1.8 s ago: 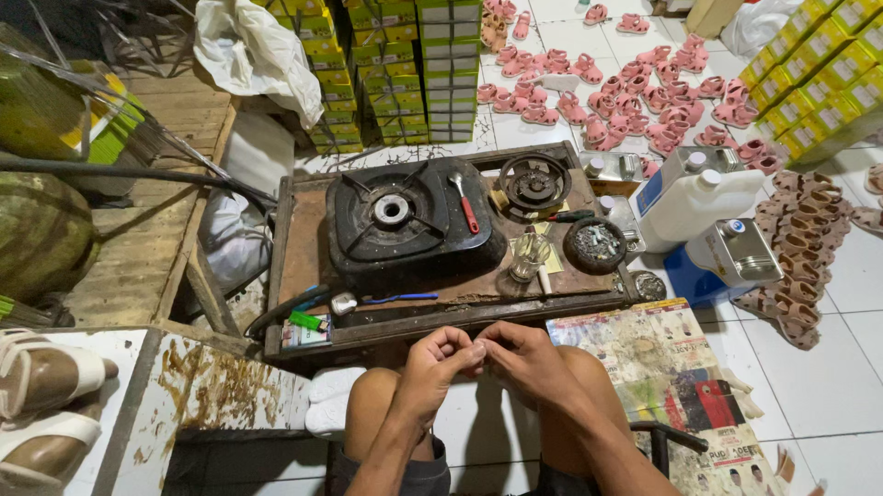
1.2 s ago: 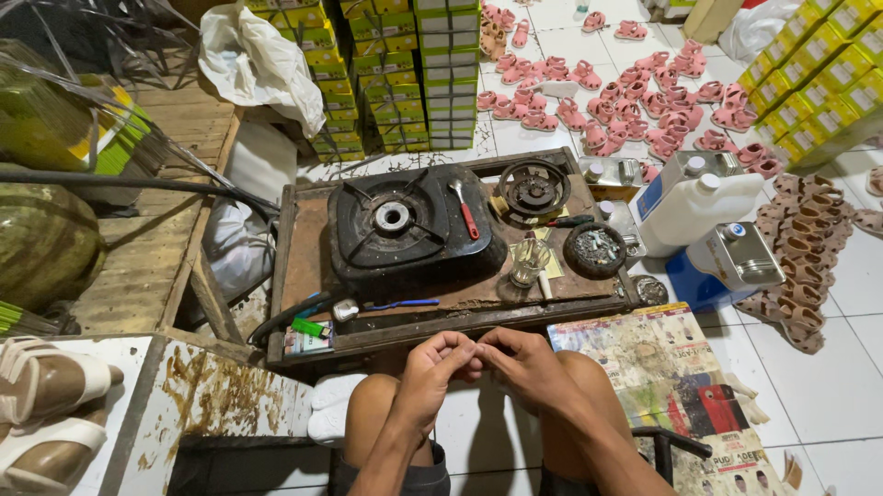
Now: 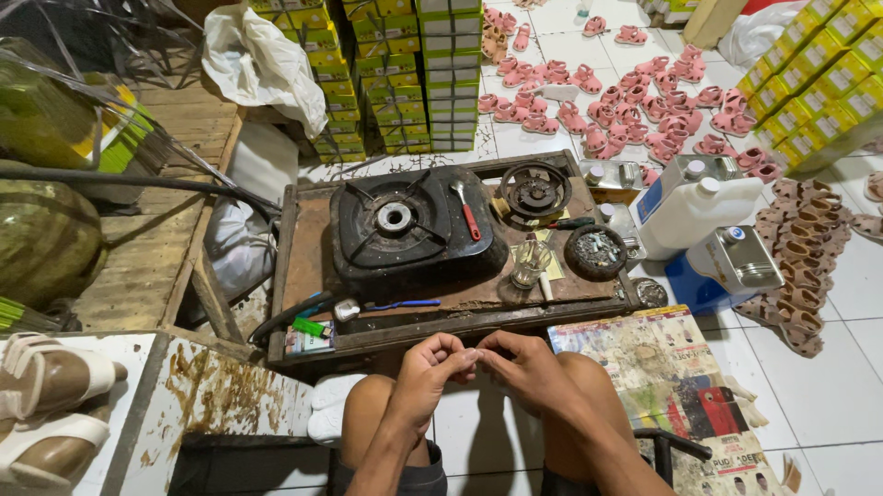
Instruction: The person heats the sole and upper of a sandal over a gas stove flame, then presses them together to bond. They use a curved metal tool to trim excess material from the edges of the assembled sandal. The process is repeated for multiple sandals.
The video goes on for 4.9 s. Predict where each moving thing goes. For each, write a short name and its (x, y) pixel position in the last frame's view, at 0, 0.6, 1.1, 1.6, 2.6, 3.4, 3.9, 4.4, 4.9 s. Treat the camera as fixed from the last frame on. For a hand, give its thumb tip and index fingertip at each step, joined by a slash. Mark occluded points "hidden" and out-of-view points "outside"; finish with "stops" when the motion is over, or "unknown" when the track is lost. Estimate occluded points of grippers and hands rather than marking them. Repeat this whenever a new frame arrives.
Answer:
left hand: (471, 352)/(466, 356) (467, 353)/(465, 356) (453, 342)/(462, 348) (465, 351)/(471, 346) (495, 367)/(494, 361) (490, 377)/(486, 369) (470, 360)/(470, 344) (345, 397)/(325, 371) (314, 400)/(307, 378)
right hand: (481, 353)/(479, 355) (484, 353)/(484, 355) (504, 257)/(501, 260) (488, 181)/(494, 199) (495, 204)/(495, 189) (506, 214)/(504, 198) (500, 192)/(510, 172) (345, 183)/(342, 152) (136, 399)/(24, 354)

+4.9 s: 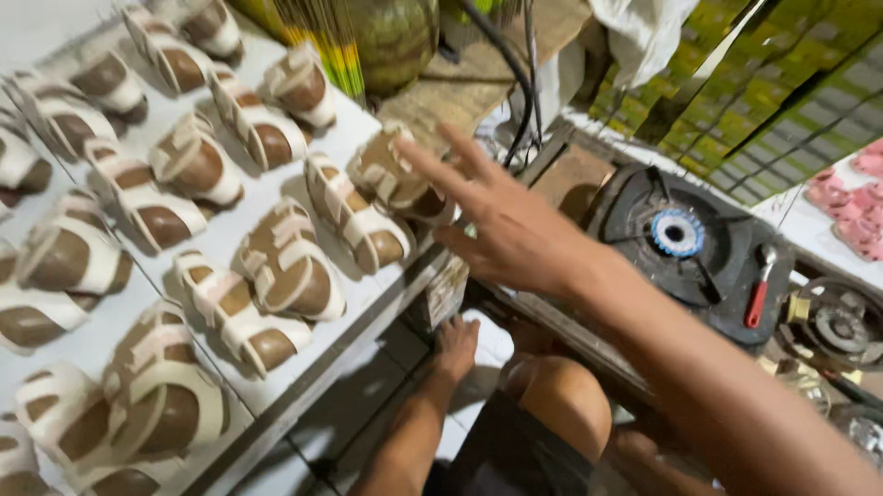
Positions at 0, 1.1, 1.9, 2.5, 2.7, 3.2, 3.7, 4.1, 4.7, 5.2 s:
white sandal sole: (486, 335) (548, 275) (679, 207) (640, 215) (680, 187) (691, 210) (652, 184) (682, 204) (686, 217) (592, 182)
cream sandal upper on brown last: (400, 172) (820, 406) (748, 374) (746, 361) (744, 358) (747, 355) (746, 350) (781, 325) (759, 310) (700, 185)
left hand: (476, 323)/(484, 302) (560, 287)/(572, 267) (693, 230)/(683, 170) (641, 212)/(661, 215) (680, 208)/(664, 191) (691, 240)/(695, 165) (688, 185)/(657, 165) (688, 230)/(681, 188) (698, 240)/(690, 202) (600, 168)/(593, 155)
right hand: (438, 245)/(411, 151) outside/(828, 360) (805, 367)/(754, 338) (807, 352)/(758, 319) (805, 347)/(754, 317) (805, 344)/(756, 317) (805, 337)/(755, 311) (840, 312)/(791, 291) (798, 297)/(777, 291) (701, 176)/(714, 173)

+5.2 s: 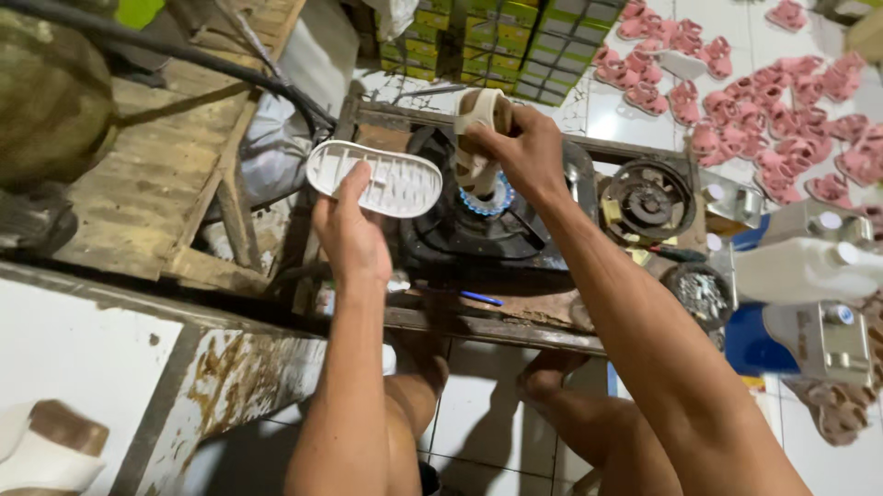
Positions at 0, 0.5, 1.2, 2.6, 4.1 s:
white sandal sole: (375, 179) (406, 193) (401, 199) (443, 405) outside
cream sandal upper on brown last: (480, 138) (492, 166) (492, 179) (583, 431) outside
left hand: (366, 170)/(355, 155) (366, 169)/(385, 150) (364, 174)/(378, 158) (375, 374)/(433, 332) outside/(538, 494)
right hand: (475, 131)/(488, 118) (494, 188)/(508, 157) (482, 183)/(499, 171) (635, 388)/(557, 369) outside

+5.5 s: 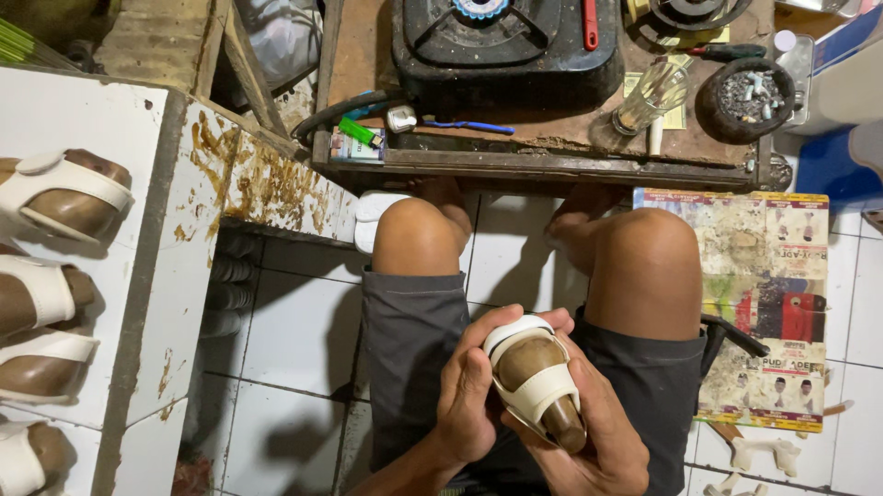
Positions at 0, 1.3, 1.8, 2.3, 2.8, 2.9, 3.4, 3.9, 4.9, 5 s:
white sandal sole: (513, 331) (525, 364) (565, 385) (608, 442) (562, 434) (559, 440) (553, 453) (554, 437) (562, 337) (560, 339)
cream sandal upper on brown last: (538, 386) (558, 408) (573, 453) outside outside outside outside outside (536, 393) (535, 396)
left hand: (472, 356)/(520, 311) (500, 399)/(532, 345) (523, 368)/(562, 361) outside/(607, 424) (522, 448)/(558, 440) (519, 452)/(553, 444) (511, 467)/(548, 460) (529, 478)/(543, 445) (548, 378)/(542, 325) (551, 385)/(541, 331)
right hand: (498, 415)/(573, 356) (528, 448)/(588, 372) (581, 469)/(584, 426) outside/(674, 413) outside/(600, 442) outside/(595, 447) outside/(590, 461) outside/(582, 413) (602, 395)/(615, 311) (599, 397)/(610, 311)

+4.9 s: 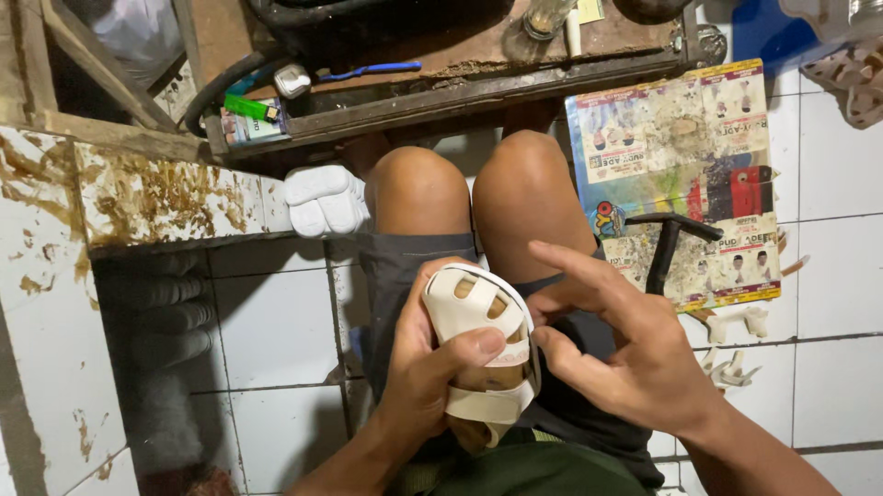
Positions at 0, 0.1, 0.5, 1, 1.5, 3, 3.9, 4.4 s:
white sandal sole: (497, 287) (497, 289) (518, 311) (490, 196) (473, 181) (520, 300) (556, 356) (511, 295)
cream sandal upper on brown last: (481, 351) (483, 354) (481, 340) (484, 161) (482, 155) (494, 344) (557, 422) (478, 308)
black cobbler's hammer with curved head: (669, 236) (669, 236) (669, 236) (669, 236) (669, 236) (669, 236) (669, 236) (685, 340)
left hand: (488, 335)/(478, 277) (494, 340)/(481, 283) (491, 341)/(491, 226) (495, 223)/(489, 125) (514, 188)/(495, 120) (515, 363)/(507, 282) (602, 449)/(536, 385) (451, 287)/(470, 233)
right hand: (549, 335)/(544, 246) (548, 338)/(540, 247) (526, 398)/(507, 300) (531, 212)/(559, 145) (521, 186)/(527, 153) (551, 326)/(544, 287) (649, 242)/(692, 202) (645, 317)/(615, 309)

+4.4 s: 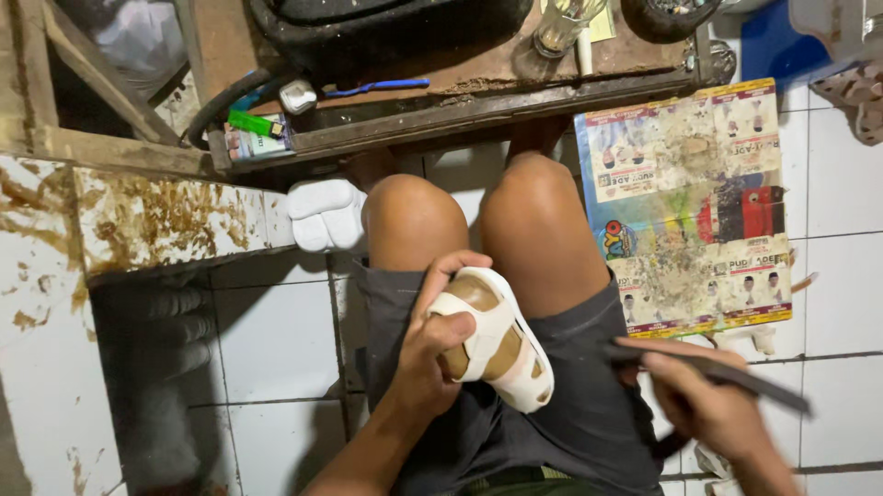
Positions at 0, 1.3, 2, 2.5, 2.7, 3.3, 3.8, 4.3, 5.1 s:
white sandal sole: (524, 328) (527, 308) (536, 311) (566, 322) (573, 414) (562, 365) (557, 349) (550, 337) (546, 318)
cream sandal upper on brown last: (490, 342) (498, 325) (502, 321) (548, 365) (544, 452) (536, 352) (517, 348) (509, 342) (509, 328)
black cobbler's hammer with curved head: (704, 375) (519, 181) (629, 258) hidden hidden (528, 161) (512, 124) (536, 150) (570, 209)
left hand: (462, 320)/(481, 260) (473, 302)/(503, 256) (462, 278)/(486, 241) (418, 295)/(494, 298) (546, 484)/(572, 420) (559, 387)/(536, 327) (527, 351)/(533, 315) (510, 305)/(526, 299) (499, 281)/(518, 279)
right hand: (658, 345)/(627, 335) (598, 355)/(565, 339) (628, 384)/(582, 365) (735, 373)/(658, 334) (698, 366)/(621, 361) (622, 331)/(574, 326) (615, 295)/(566, 294) (607, 335)/(572, 317) (631, 362)/(586, 350)

